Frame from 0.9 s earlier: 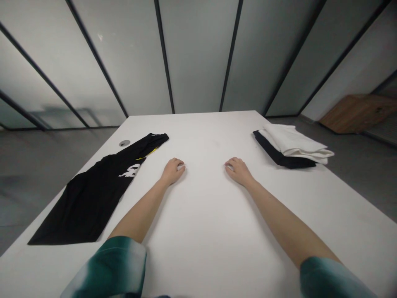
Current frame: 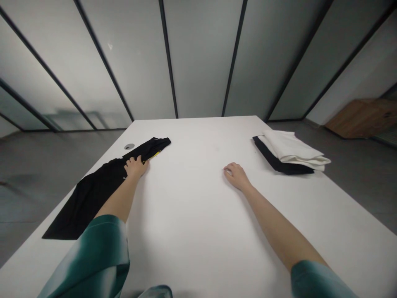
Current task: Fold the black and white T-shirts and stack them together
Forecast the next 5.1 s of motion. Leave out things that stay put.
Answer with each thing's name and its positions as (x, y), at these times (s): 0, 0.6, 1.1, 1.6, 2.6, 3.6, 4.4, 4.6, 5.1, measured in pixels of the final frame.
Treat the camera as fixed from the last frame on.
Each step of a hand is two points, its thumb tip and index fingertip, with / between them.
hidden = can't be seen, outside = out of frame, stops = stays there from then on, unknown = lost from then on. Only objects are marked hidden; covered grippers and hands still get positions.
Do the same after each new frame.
black printed T-shirt: (104, 180) (171, 173) (185, 187) (188, 189) (190, 178) (186, 158) (198, 169) stops
left hand: (147, 160)/(139, 157) (205, 169)/(203, 170) (200, 172)/(200, 170) (203, 168)/(203, 173) (172, 158)/(178, 154) (177, 159)/(172, 153) (186, 177)/(183, 172) (191, 177)/(188, 167) (185, 174)/(181, 161)
right hand: (225, 172)/(223, 171) (228, 167)/(232, 161) (236, 164)/(235, 163) (231, 167)/(232, 167) (248, 168)/(246, 163) (210, 172)/(207, 166) (227, 160)/(229, 153) (219, 165)/(219, 158) (235, 181)/(238, 187)

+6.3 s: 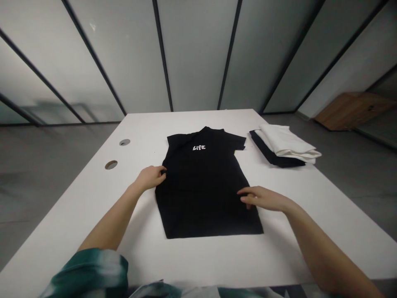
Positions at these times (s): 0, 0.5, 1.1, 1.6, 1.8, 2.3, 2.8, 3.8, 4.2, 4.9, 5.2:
left hand: (164, 175)/(167, 171) (184, 163)/(180, 154) (181, 150)/(182, 147) (175, 145)/(172, 139) (187, 145)/(186, 141) (178, 151)/(171, 144) (173, 156)/(165, 150) (177, 155)/(172, 149) (184, 166)/(176, 156) (184, 169)/(180, 158) (183, 172)/(178, 162)
right hand: (240, 198)/(236, 196) (219, 163)/(221, 155) (226, 155)/(225, 152) (227, 156)/(225, 155) (227, 157)/(225, 156) (228, 155)/(229, 151) (234, 149)/(238, 145) (231, 148)/(235, 142) (218, 167)/(221, 158) (220, 170)/(223, 161) (221, 172)/(224, 164)

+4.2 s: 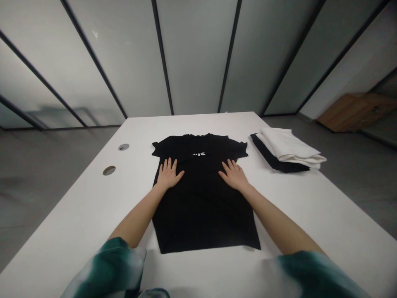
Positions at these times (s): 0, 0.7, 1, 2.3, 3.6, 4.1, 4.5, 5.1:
left hand: (183, 171)/(176, 161) (183, 174)/(179, 163) (183, 177)/(178, 167) (183, 165)/(177, 158) (183, 165)/(177, 158) (156, 158)/(151, 155) (152, 165)/(150, 167) (155, 151)/(153, 149)

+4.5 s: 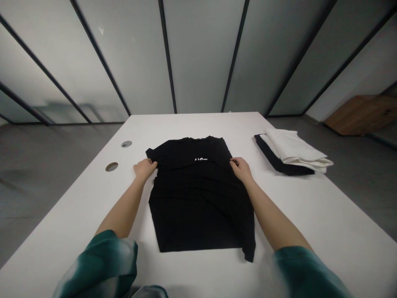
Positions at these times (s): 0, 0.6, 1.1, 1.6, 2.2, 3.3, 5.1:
black printed T-shirt: (200, 193) (200, 195) (199, 196) (200, 195) (202, 195) (198, 198) (203, 175)
left hand: (155, 163)/(152, 165) (157, 149)/(156, 147) (157, 140)/(152, 139) (157, 146)/(155, 143) (181, 155)/(180, 147) (178, 138)/(176, 135) (179, 127)/(173, 123)
right hand: (231, 162)/(229, 161) (231, 162)/(228, 162) (231, 162)/(228, 162) (231, 162)/(228, 162) (231, 162)/(228, 162) (231, 163)/(228, 163) (218, 132)/(223, 126)

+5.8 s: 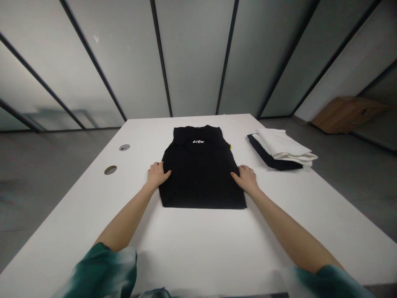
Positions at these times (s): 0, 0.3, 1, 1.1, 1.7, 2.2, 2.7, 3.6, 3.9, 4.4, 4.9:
black printed T-shirt: (200, 167) (200, 168) (199, 167) (199, 167) (198, 166) (198, 167) (198, 167) (198, 154) (198, 154) (202, 175) (206, 152)
left hand: (170, 171)/(163, 162) (166, 182)/(169, 173) (159, 185)/(159, 184) (160, 189)/(161, 187) (166, 174)/(158, 167) (165, 177)/(160, 178) (156, 189)/(161, 188) (166, 164)/(170, 159) (167, 162)/(166, 162) (164, 192)/(161, 195) (165, 132)/(166, 131)
right hand: (232, 173)/(236, 168) (234, 177)/(238, 176) (234, 180)/(237, 174) (233, 185)/(235, 173) (232, 180)/(236, 173) (234, 184)/(236, 185) (244, 191)/(234, 189) (230, 165)/(226, 161) (228, 164)/(228, 162) (243, 187)/(240, 188) (244, 128)/(243, 129)

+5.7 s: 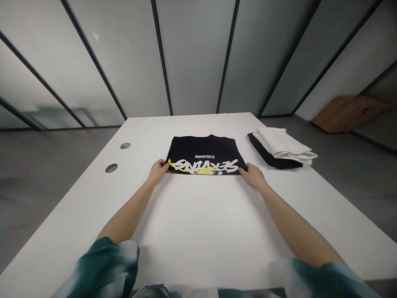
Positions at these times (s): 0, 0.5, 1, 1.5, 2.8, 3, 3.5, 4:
black printed T-shirt: (205, 156) (201, 170) (202, 171) (199, 167) (196, 169) stops
left hand: (169, 164)/(167, 166) (162, 182)/(161, 179) (169, 152)/(169, 151) (162, 148)/(162, 147) (158, 150)/(159, 152) (159, 151)/(156, 150) (179, 170)/(176, 161) (175, 167)/(174, 161)
right hand: (239, 168)/(242, 170) (243, 181)/(244, 182) (229, 151)/(227, 154) (233, 141)/(230, 135) (220, 157)/(224, 150) (221, 157)/(224, 151) (210, 176)/(212, 166) (215, 171)/(215, 164)

